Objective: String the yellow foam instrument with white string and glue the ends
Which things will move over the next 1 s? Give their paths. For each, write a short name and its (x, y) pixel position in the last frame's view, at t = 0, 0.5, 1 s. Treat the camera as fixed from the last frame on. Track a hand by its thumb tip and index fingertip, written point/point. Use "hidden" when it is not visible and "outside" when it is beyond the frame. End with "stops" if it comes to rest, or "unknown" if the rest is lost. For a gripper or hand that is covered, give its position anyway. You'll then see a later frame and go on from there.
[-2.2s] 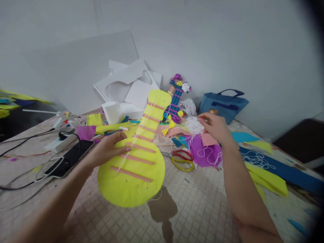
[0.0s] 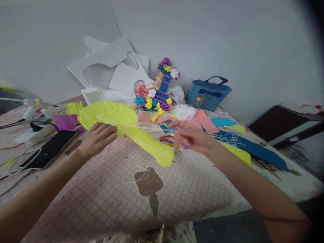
yellow foam guitar with pink frets: (123, 126) (112, 127) (138, 104)
white string: (147, 129) (171, 116) (184, 110)
left hand: (114, 134)/(114, 137) (100, 136)/(101, 139) (110, 119)/(102, 118)

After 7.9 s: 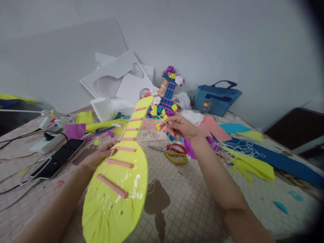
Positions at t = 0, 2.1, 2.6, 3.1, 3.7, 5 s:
yellow foam guitar with pink frets: (123, 162) (109, 159) (119, 160) (131, 151) (133, 154) (125, 143)
white string: (158, 135) (164, 118) (150, 136) (144, 126) (125, 151) (133, 135)
left hand: (117, 152)/(123, 146) (106, 148)/(114, 136) (112, 150)/(120, 142) (122, 145)/(116, 146) (126, 146)/(118, 147) unknown
right hand: (171, 123)/(164, 127) (202, 104)/(200, 106) (155, 109)/(155, 114) (157, 117)/(156, 121) (122, 132)/(125, 126) (158, 96)/(156, 96)

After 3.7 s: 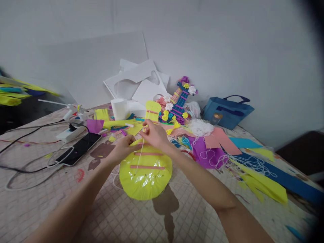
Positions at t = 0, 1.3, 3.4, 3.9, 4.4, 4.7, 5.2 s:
yellow foam guitar with pink frets: (147, 154) (144, 142) (159, 122) (148, 146) (149, 150) stops
white string: (141, 150) (152, 136) (139, 176) (153, 181) (146, 159) (146, 161) (146, 163)
right hand: (141, 132)/(143, 126) (180, 104)/(177, 103) (185, 153)/(183, 152) (171, 152)/(170, 152) (149, 162)/(152, 165) (152, 159)/(155, 162) (150, 161)/(153, 164)

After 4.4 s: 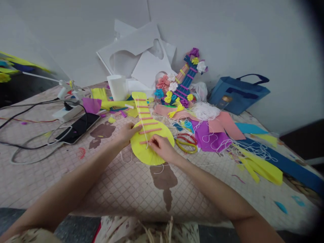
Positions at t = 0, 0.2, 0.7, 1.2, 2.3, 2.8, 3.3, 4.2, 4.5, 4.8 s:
left hand: (143, 127)/(139, 128) (143, 129)/(139, 131) (143, 130)/(137, 132) (142, 130)/(137, 132) (147, 143)/(144, 144) (146, 140)/(142, 143) (143, 135)/(140, 136) (146, 143)/(146, 144) (147, 143)/(145, 143) (146, 139)/(143, 141)
right hand: (150, 144)/(153, 146) (152, 141)/(155, 144) (150, 143)/(153, 145) (147, 146)/(146, 149) (150, 141)/(150, 144) (145, 147)/(147, 149) (147, 143)/(150, 146) (147, 146)/(147, 148) (145, 136)/(146, 142) (148, 130)/(150, 132)

